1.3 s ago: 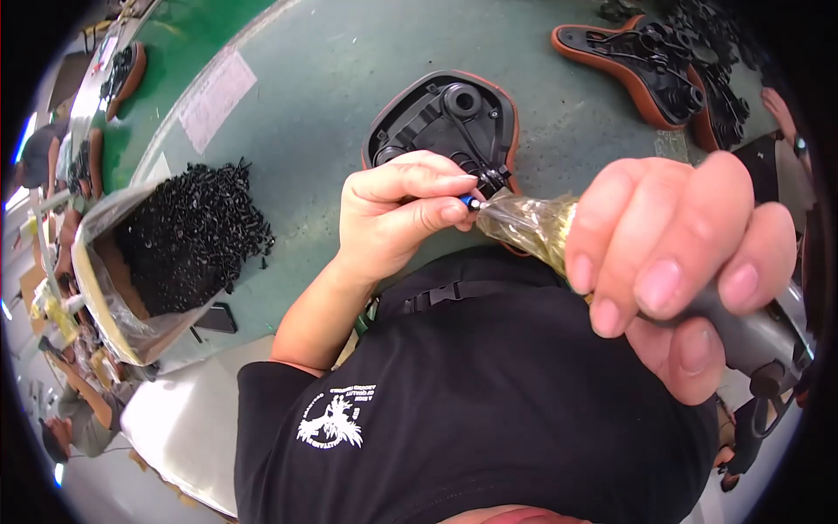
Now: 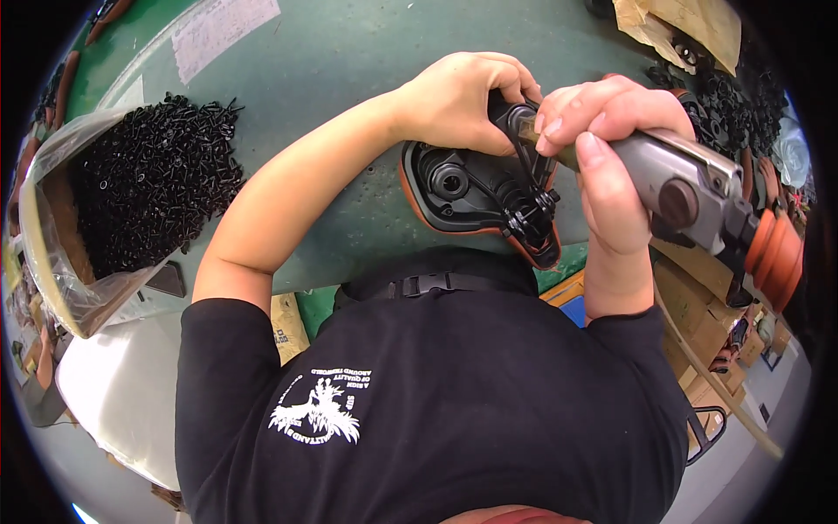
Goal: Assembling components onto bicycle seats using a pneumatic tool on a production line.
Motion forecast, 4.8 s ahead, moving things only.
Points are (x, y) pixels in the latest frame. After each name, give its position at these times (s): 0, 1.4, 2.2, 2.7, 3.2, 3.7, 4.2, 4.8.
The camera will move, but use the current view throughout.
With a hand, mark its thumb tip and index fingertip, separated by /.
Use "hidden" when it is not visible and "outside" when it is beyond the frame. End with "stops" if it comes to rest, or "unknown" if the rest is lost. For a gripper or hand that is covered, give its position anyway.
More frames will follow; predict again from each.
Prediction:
pneumatic screwdriver: (661, 177) (608, 195) (679, 407) (656, 395) (667, 376) (536, 286) (463, 246) (623, 294)
left hand: (506, 145)/(500, 108) (227, 142)/(222, 137) (451, 211)/(469, 206) (459, 223)/(475, 219) (416, 152)/(394, 80) (436, 130)/(410, 89) (448, 139)/(428, 103) (305, 191)/(285, 184)
right hand: (576, 136)/(598, 119) (570, 227)/(572, 197) (639, 418)/(702, 396) (620, 461)/(675, 418) (655, 406)/(750, 372) (517, 257)/(530, 212) (450, 209)/(437, 178) (653, 323)/(691, 290)

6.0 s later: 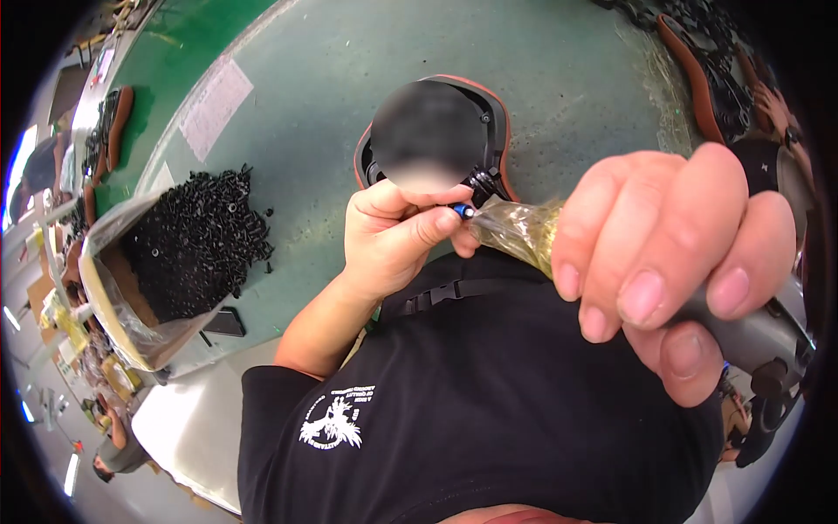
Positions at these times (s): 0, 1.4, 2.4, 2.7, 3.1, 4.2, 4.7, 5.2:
pneumatic screwdriver: (674, 288) (560, 183) (683, 134) (633, 113) (559, 164) (616, 287) (589, 216) (382, 193)
brown bicycle saddle with black base: (439, 141) (440, 182) (176, 76) (120, 53) (120, 53) hidden hidden hidden
brown bicycle saddle with black base: (700, 79) (700, 79) (700, 79) (601, 48) (424, 120) (424, 120) (437, 139) (435, 147)
left hand: (437, 204)/(462, 187) (451, 151)/(446, 118) (160, 137)/(155, 136) (265, 223)/(253, 219) (257, 217)/(252, 214) (361, 142)/(322, 84) (396, 133)/(355, 106) (387, 134)/(353, 104)
right hand: (662, 367)/(741, 296) (486, 183)/(492, 127) (653, 110)/(658, 108) (603, 103)/(604, 91) (546, 209)/(536, 191) (626, 371)/(707, 274) (633, 247)/(618, 139) (396, 174)/(311, 122)

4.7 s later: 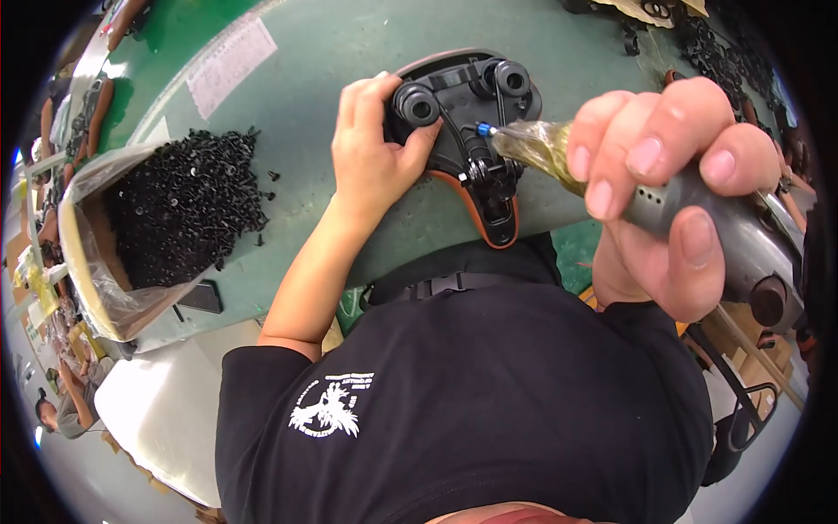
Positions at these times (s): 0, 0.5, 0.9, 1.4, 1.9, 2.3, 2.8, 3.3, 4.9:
pneumatic screwdriver: (674, 210) (504, 152) (445, 190) (436, 123) (585, 220) (658, 266) (709, 285) (711, 220) (639, 136)
brown bicycle saddle with black base: (469, 131) (465, 138) (477, 141) (481, 144) (462, 149) (462, 149) (462, 149) (470, 163) (142, 22)
brown bicycle saddle with black base: hidden hidden hidden hidden (649, 106) (649, 106) (649, 106) (649, 106) (611, 88)
left hand: (429, 117)/(397, 82) (420, 116)/(395, 79) (442, 124)/(418, 88) (446, 120)/(420, 90) (314, 167)/(294, 154) (324, 147)/(330, 140) (499, 196)/(520, 188) (468, 127)/(488, 88) unknown
right hand: (689, 241)/(718, 160) (504, 141)/(472, 59) (443, 182)/(419, 120) (404, 104)/(394, 59) (596, 231)/(621, 129) (671, 309)/(725, 269) (690, 339)/(745, 294) (647, 182)/(681, 106) (606, 135)/(610, 120)

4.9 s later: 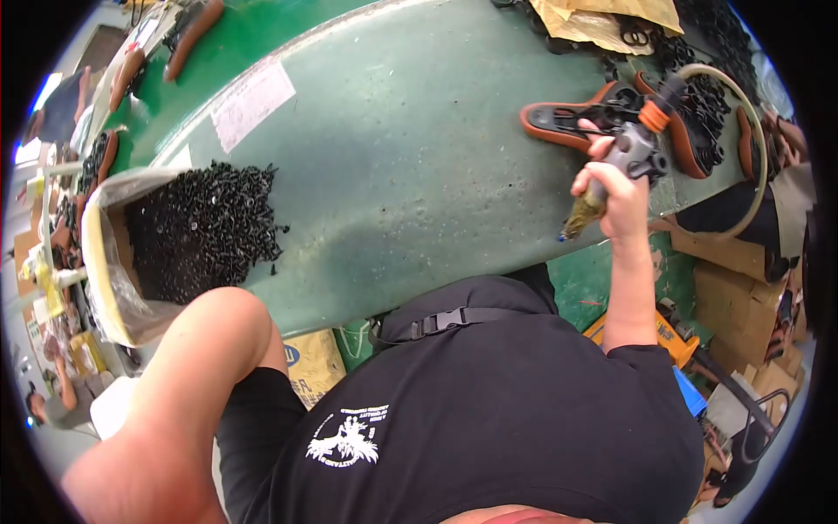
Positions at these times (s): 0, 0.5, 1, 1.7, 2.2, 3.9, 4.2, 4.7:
pneumatic screwdriver: (622, 164) (536, 166) (616, 176) (610, 227) (592, 236) (376, 152) (516, 204) (596, 245)
brown bicycle saddle with black base: (592, 121) (445, 167) (441, 156) (441, 156) (441, 156) (444, 176) (446, 192) (446, 192)
right hand: (592, 166)/(595, 152) (537, 223)/(523, 205) (575, 176)/(579, 149) (648, 290)/(668, 198) (605, 295)/(626, 204) (372, 158)/(327, 116) (537, 219)/(508, 129) (640, 291)/(659, 222)

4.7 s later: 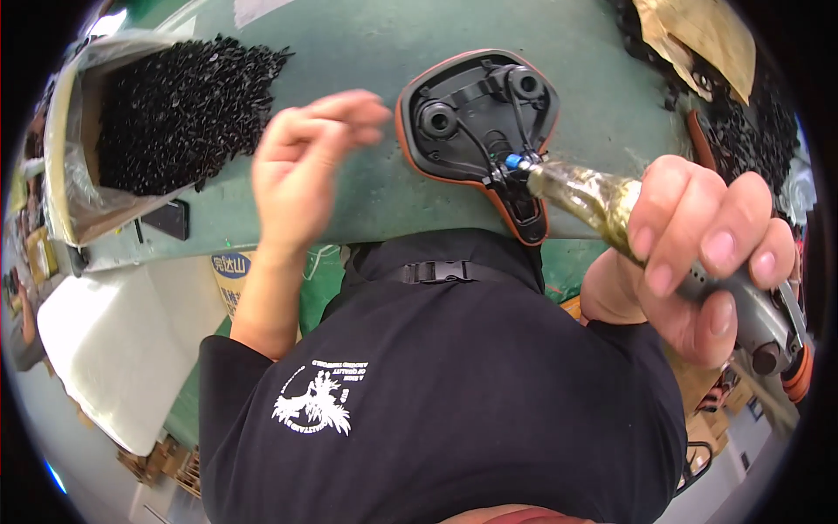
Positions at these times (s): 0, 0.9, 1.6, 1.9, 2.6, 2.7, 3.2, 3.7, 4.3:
pneumatic screwdriver: (694, 269) (765, 260) (663, 111) (638, 95) (712, 192) (703, 179) (683, 153) (639, 218) (716, 325)
brown bicycle saddle with black base: (481, 135) (492, 138) (482, 148) (486, 150) outside outside outside outside hidden
brown bicycle saddle with black base: hidden hidden hidden hidden (714, 148) (714, 148) (699, 138) (525, 127) (525, 127)
left hand: (334, 125)/(332, 128) (485, 101)/(523, 50) (501, 110)/(501, 75) (509, 109)/(506, 75) outside outside (260, 92)/(254, 90) (273, 81)/(276, 74) (479, 179)/(512, 169)
right hand: (708, 327)/(770, 284) (734, 294)/(799, 247) (591, 84)/(609, 44) (561, 63)/(570, 31) (715, 170)/(716, 169) (699, 157)/(701, 154) (680, 131)/(684, 126) (597, 243)/(604, 212) (691, 369)/(757, 329)

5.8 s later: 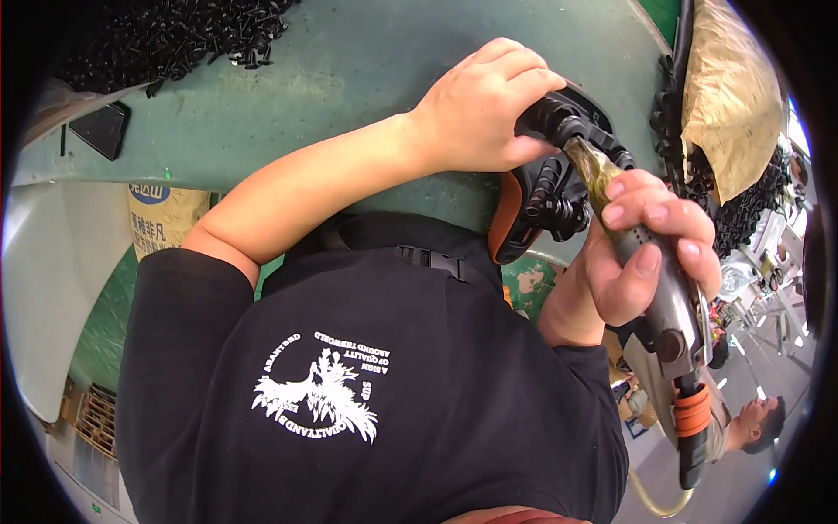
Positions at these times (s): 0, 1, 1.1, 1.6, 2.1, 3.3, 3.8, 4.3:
pneumatic screwdriver: (651, 269) (691, 330) (689, 330) (685, 365) (696, 381) (697, 261) (676, 317) (647, 305)
brown bicycle saddle with black base: (553, 170) (547, 163) (547, 163) (547, 163) (547, 163) (532, 185) hidden hidden
small black screw: hidden hidden hidden (573, 152) (606, 243) hidden hidden hidden
left hand: (538, 135)/(559, 96) (396, 11)/outside outside (572, 135)/(582, 134) (604, 237)/(614, 243) (564, 166)/(585, 147) unknown
right hand: (650, 255)/(699, 253) (689, 340)/(733, 331) (686, 337)/(731, 329) (685, 398)/(716, 389) (673, 404)/(709, 399) (669, 208)/(696, 206) (667, 287)/(698, 284) (631, 270)/(654, 264)

